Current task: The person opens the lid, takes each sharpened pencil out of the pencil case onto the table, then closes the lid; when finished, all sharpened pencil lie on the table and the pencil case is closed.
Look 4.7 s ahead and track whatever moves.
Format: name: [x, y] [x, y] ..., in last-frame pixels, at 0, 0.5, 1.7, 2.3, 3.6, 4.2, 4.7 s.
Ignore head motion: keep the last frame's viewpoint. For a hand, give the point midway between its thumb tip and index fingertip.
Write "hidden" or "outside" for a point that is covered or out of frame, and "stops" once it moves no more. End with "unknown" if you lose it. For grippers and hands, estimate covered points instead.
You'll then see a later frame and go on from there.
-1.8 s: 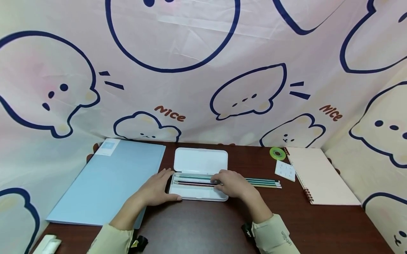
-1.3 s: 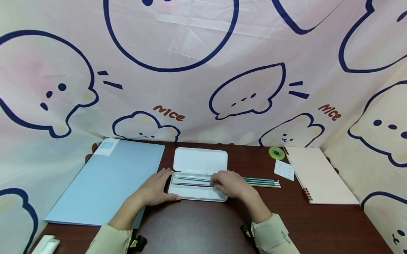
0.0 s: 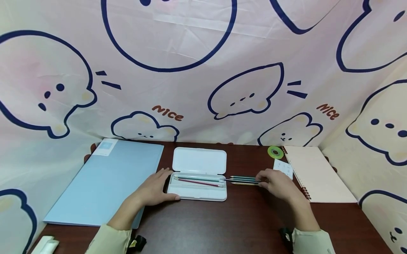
dark blue pencil: [247, 181] [255, 185] stops
right hand: [254, 183] [265, 188] [265, 186] [262, 186] [208, 179] [204, 186] [204, 185]

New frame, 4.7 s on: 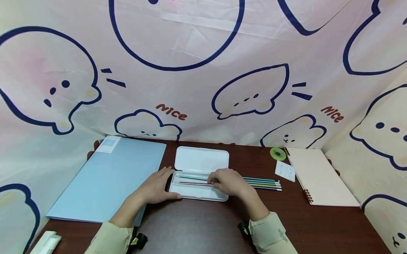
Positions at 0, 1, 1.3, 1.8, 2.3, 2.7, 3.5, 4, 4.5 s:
red pencil: [200, 184] [249, 179] [256, 184] [257, 186] stops
right hand: [206, 184] [253, 181] [262, 183] stops

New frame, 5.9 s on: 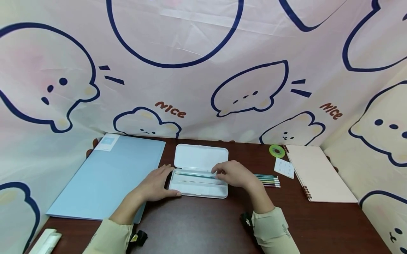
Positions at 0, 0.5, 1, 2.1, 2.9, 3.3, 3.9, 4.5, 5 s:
light teal pencil: [200, 176] [198, 181] [199, 182] [204, 175] [229, 174] [240, 174] [250, 174] [259, 188] [258, 187]
right hand: [210, 175] [204, 181] [204, 183] [210, 176] [237, 175] [246, 175] [254, 175] [263, 187] [264, 188]

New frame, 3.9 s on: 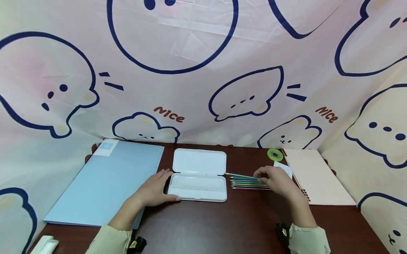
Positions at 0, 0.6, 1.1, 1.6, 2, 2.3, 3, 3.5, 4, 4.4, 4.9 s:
light teal pencil: [248, 177] [257, 190] [256, 189] [258, 189] [257, 189] [256, 189] [255, 188] stops
right hand: [253, 178] [262, 190] [263, 191] [263, 189] [262, 188] [258, 189] [256, 188] [255, 188] [250, 184] [227, 176] [200, 185]

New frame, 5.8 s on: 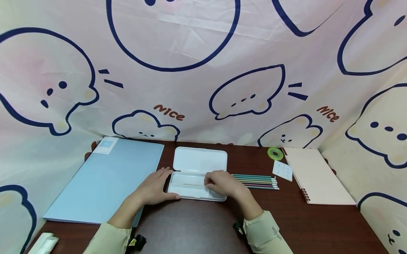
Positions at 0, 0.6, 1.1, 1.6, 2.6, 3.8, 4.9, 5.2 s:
pale yellow pencil: [200, 186] [199, 185] [201, 183] [209, 178] [240, 176] [257, 187] stops
right hand: [202, 187] [200, 186] [201, 184] [208, 179] [238, 178] [255, 187] [254, 190] [253, 190]

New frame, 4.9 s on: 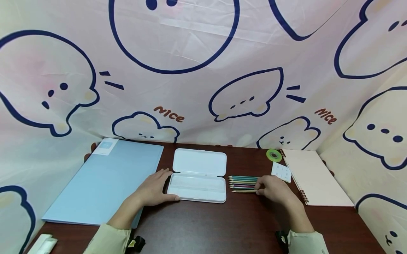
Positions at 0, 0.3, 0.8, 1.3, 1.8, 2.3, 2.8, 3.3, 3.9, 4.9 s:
right hand: [253, 192] [252, 191] [252, 191] [252, 191] [252, 191] [251, 190] [253, 190] [251, 188] [240, 174] [222, 155]

